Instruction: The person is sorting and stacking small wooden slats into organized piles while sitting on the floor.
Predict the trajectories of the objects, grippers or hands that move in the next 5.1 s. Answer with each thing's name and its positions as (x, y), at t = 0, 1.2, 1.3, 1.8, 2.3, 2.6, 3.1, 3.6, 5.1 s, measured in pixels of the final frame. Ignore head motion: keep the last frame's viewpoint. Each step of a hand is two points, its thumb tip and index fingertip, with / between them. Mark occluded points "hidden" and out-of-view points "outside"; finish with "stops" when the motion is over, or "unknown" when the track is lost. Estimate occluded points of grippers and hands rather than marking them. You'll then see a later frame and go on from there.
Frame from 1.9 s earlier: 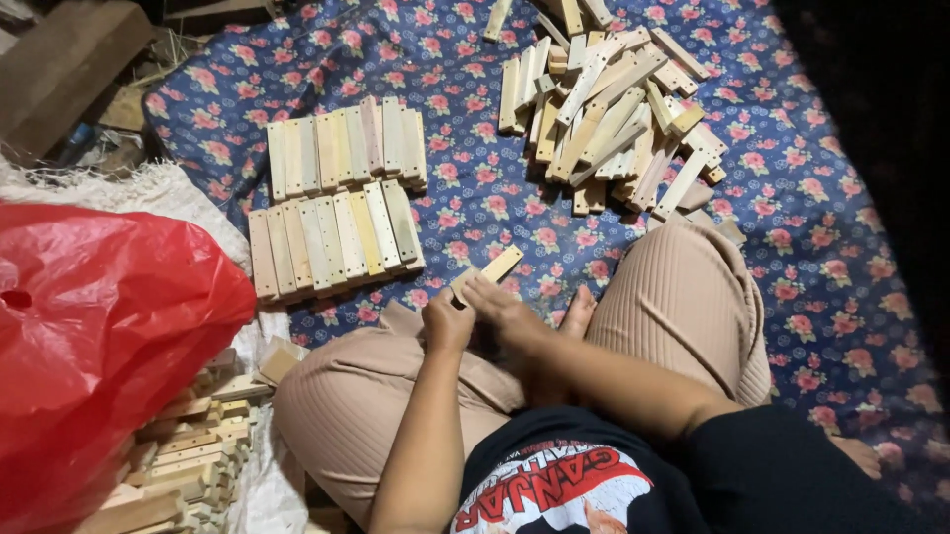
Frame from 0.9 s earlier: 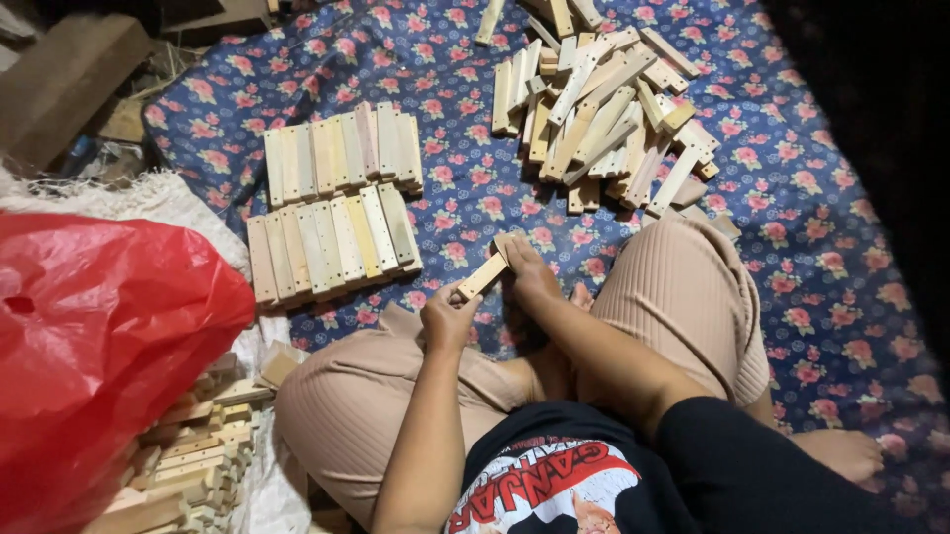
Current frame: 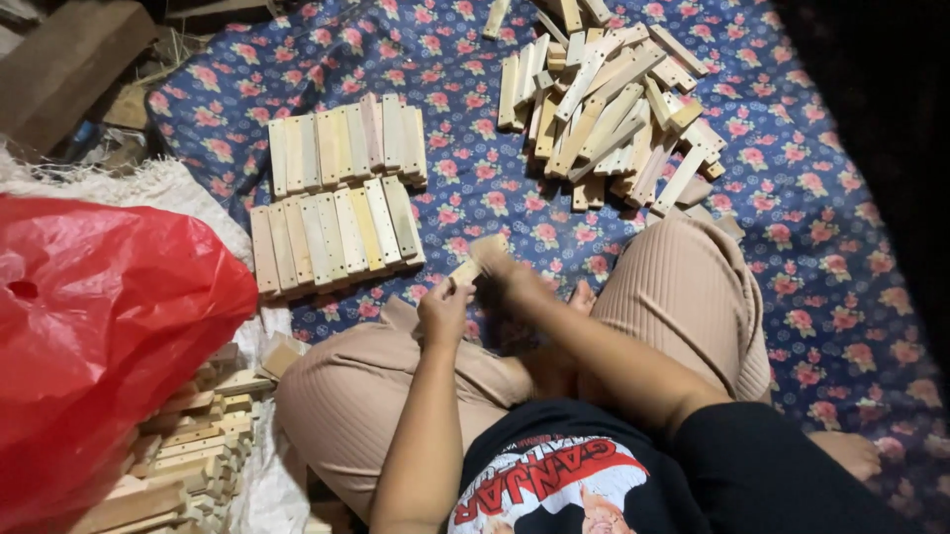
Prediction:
small piece of sandpaper: (490, 249) (473, 260) (499, 232) (498, 235) (502, 240) (508, 245) (502, 245) (469, 259) (506, 234)
left hand: (471, 287)/(465, 281) (473, 289)/(467, 282) (478, 291)/(471, 285) (478, 287)/(474, 284) (478, 293)/(470, 276) (479, 289)/(474, 269) (460, 276)/(456, 261) stops
right hand: (492, 254)/(485, 286) (489, 285)/(480, 262) (505, 265)/(505, 233) (497, 261)/(490, 247) (510, 274)/(504, 240) (514, 286)/(507, 244) (508, 274)/(498, 246) (475, 301)/(465, 257) (506, 266)/(504, 229)

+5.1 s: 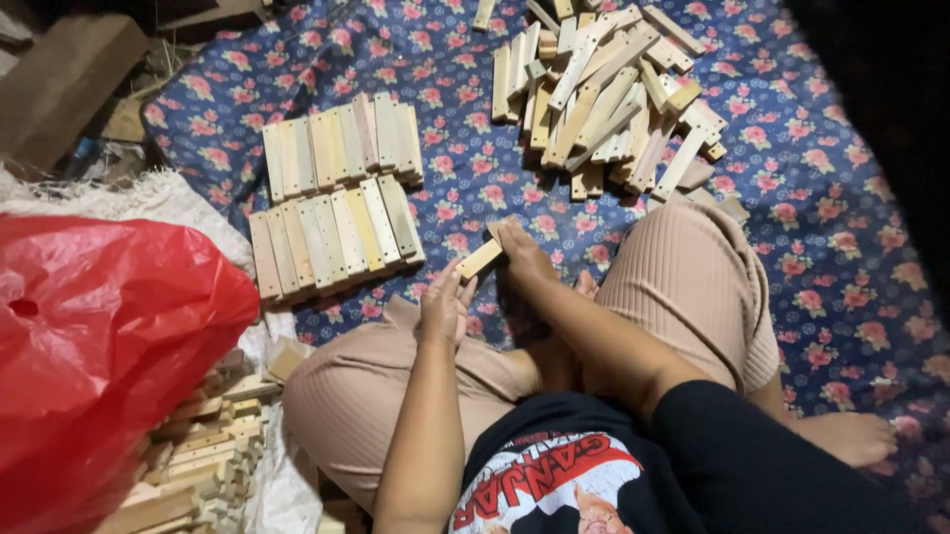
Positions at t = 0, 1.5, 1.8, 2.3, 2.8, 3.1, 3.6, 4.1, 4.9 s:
pale wooden slat: (479, 260) (480, 272) (488, 263) (488, 271) (495, 271) (490, 270) (489, 270) (420, 207) (355, 143)
small piece of sandpaper: (502, 231) (491, 244) (511, 230) (502, 240) (473, 270) (506, 244) (519, 233) (431, 241) (347, 167)
left hand: (456, 272)/(454, 258) (477, 288)/(467, 276) (480, 285)/(469, 274) (484, 291)/(472, 276) (466, 282)/(467, 270) (466, 276)/(465, 264) (463, 296)/(461, 283) (414, 249)/(404, 235) (337, 173)/(338, 161)
right hand: (504, 263)/(499, 226) (505, 277)/(488, 247) (521, 262)/(510, 234) (494, 238)/(490, 252) (487, 306)/(472, 276) (502, 267)/(498, 254) (516, 249)/(505, 224) (406, 220)/(415, 213) (342, 139)/(343, 138)

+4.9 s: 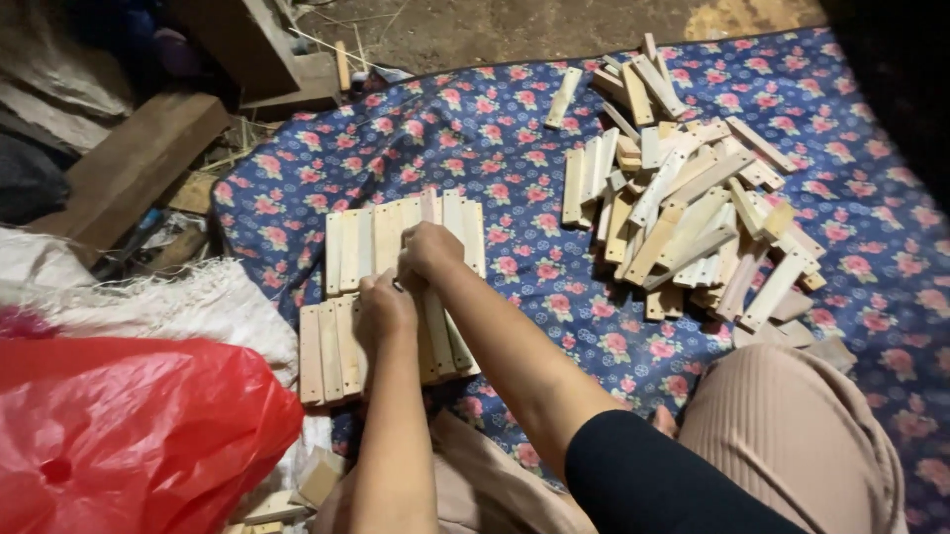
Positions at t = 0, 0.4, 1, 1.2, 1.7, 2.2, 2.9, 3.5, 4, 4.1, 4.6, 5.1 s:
tan wooden slat: (655, 243) (655, 243) (578, 300) (531, 386) (525, 408) (527, 391) (535, 389) (527, 393) (534, 392) (536, 389) (536, 388) (527, 393)
small piece of sandpaper: (404, 277) (526, 254) (677, 272) (597, 327) (560, 412) (566, 377) (534, 417) (559, 370) (549, 395) (518, 424) (527, 414) (553, 377)
left hand: (393, 287)/(395, 271) (503, 264)/(499, 258) (572, 334)/(559, 313) (536, 430)/(513, 407) (532, 450)/(514, 428) (527, 433)/(510, 410) (521, 435)/(513, 416) (526, 434)/(512, 411) (527, 438)/(513, 416) (512, 436)/(508, 420) (519, 437)/(517, 427) (528, 434)/(515, 414)
right hand: (402, 248)/(403, 245) (528, 243)/(543, 207) (661, 290)/(667, 270) (609, 347)/(581, 316) (548, 434)/(533, 410) (548, 417)/(555, 371) (546, 460)/(526, 432) (558, 396)/(550, 366) (551, 403)/(535, 411) (526, 460)/(513, 425) (529, 430)/(521, 407) (559, 415)/(551, 382)

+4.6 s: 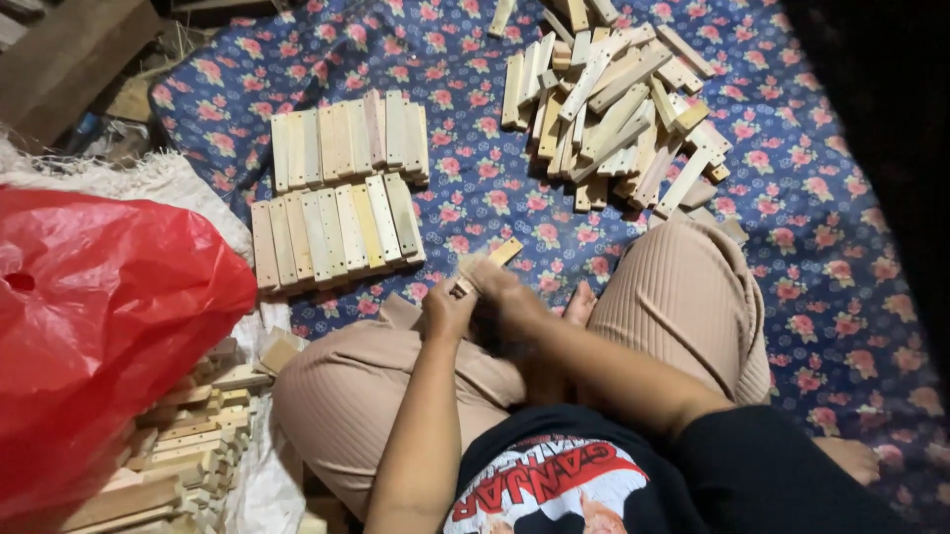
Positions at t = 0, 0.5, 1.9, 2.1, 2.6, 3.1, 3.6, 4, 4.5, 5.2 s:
tan wooden slat: (487, 266) (479, 270) (486, 267) (482, 272) (488, 271) (486, 262) (482, 269) (486, 270) (468, 265) (474, 264)
small piece of sandpaper: (473, 267) (497, 242) (469, 262) (508, 241) (463, 274) (452, 274) (498, 239) (471, 278) (477, 252) (453, 267)
left hand: (469, 293)/(468, 287) (476, 290)/(466, 277) (469, 293)/(464, 292) (476, 291)/(466, 295) (465, 289)/(464, 289) (461, 284)/(461, 290) (478, 294)/(474, 271) (463, 298)/(464, 287) (438, 278)/(433, 269) (446, 281)/(435, 277)
right hand: (474, 274)/(470, 265) (501, 270)/(497, 250) (483, 297)/(474, 266) (503, 245)/(503, 247) (475, 307)/(465, 280) (471, 318)/(449, 279) (515, 289)/(496, 248) (480, 310)/(465, 277) (492, 291)/(475, 259) (474, 296)/(451, 272)

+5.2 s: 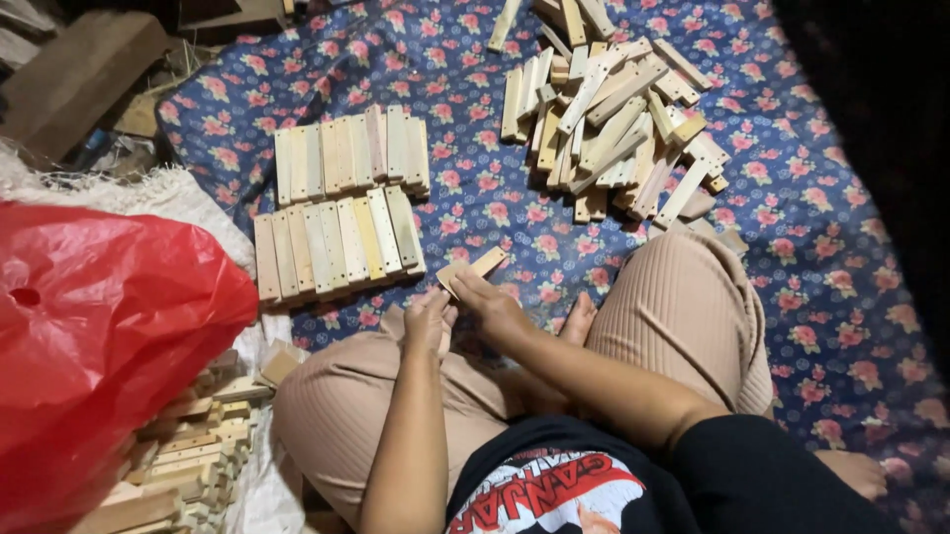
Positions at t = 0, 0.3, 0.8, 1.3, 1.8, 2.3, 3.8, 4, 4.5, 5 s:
tan wooden slat: (475, 273) (468, 274) (478, 274) (477, 272) (476, 271) (485, 275) (426, 210) (381, 177) (355, 165) (335, 150)
small piece of sandpaper: (454, 276) (487, 246) (455, 276) (448, 281) (468, 257) (458, 280) (428, 248) (377, 193) (362, 171) (489, 151)
left hand: (448, 290)/(437, 286) (449, 286)/(444, 278) (451, 293)/(443, 286) (449, 294)/(438, 287) (461, 292)/(455, 284) (462, 304)/(465, 302) (421, 253)/(408, 252) (382, 202)/(366, 203) (365, 187)/(356, 175) (473, 167)/(457, 150)
right hand: (475, 305)/(452, 281) (493, 249)/(483, 273) (464, 323)/(459, 284) (468, 318)/(451, 288) (476, 261)/(466, 278) (469, 329)/(456, 283) (416, 222)/(426, 214) (369, 168)/(385, 155) (357, 149)/(364, 148) (496, 154)/(499, 142)

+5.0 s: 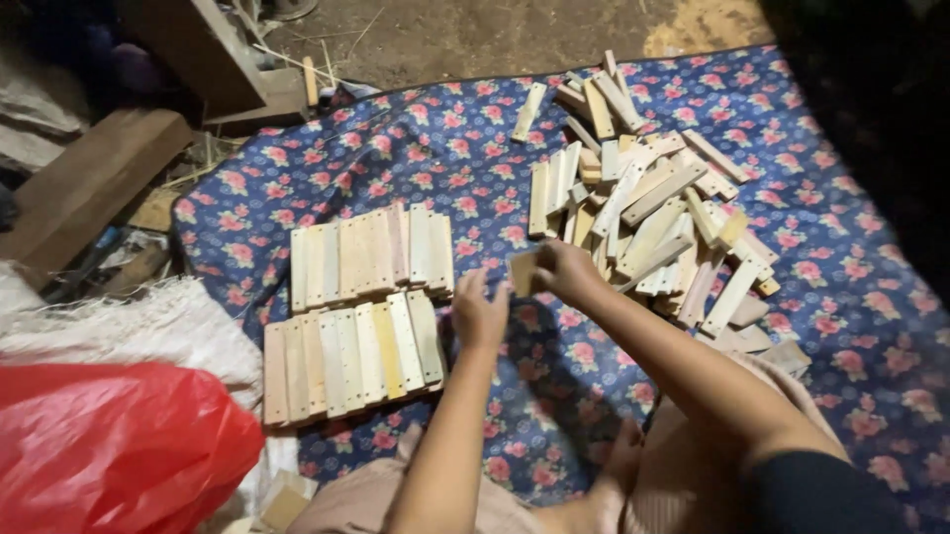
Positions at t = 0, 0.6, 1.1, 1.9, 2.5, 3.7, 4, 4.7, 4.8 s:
cream wooden slat: (539, 199) (536, 230) (513, 397) (517, 426) (519, 426) (510, 434) (527, 417) (515, 426) (529, 416)
small piece of sandpaper: (524, 271) (572, 294) (544, 357) (494, 450) (550, 394) (535, 404) (492, 435) (534, 379) (492, 428)
left hand: (506, 287)/(488, 269) (531, 263)/(531, 256) (513, 440)/(489, 414) (501, 469)/(488, 449) (513, 466)/(495, 439) (501, 471)/(488, 443) (495, 471)/(492, 449) (510, 461)/(498, 435) (494, 467)/(494, 447)
right hand: (533, 276)/(535, 260) (580, 298)/(579, 291) (550, 378)/(532, 357) (507, 489)/(495, 450) (569, 417)/(550, 386) (536, 415)/(520, 403) (511, 472)/(490, 447) (527, 373)/(524, 384) (491, 499)/(492, 440)

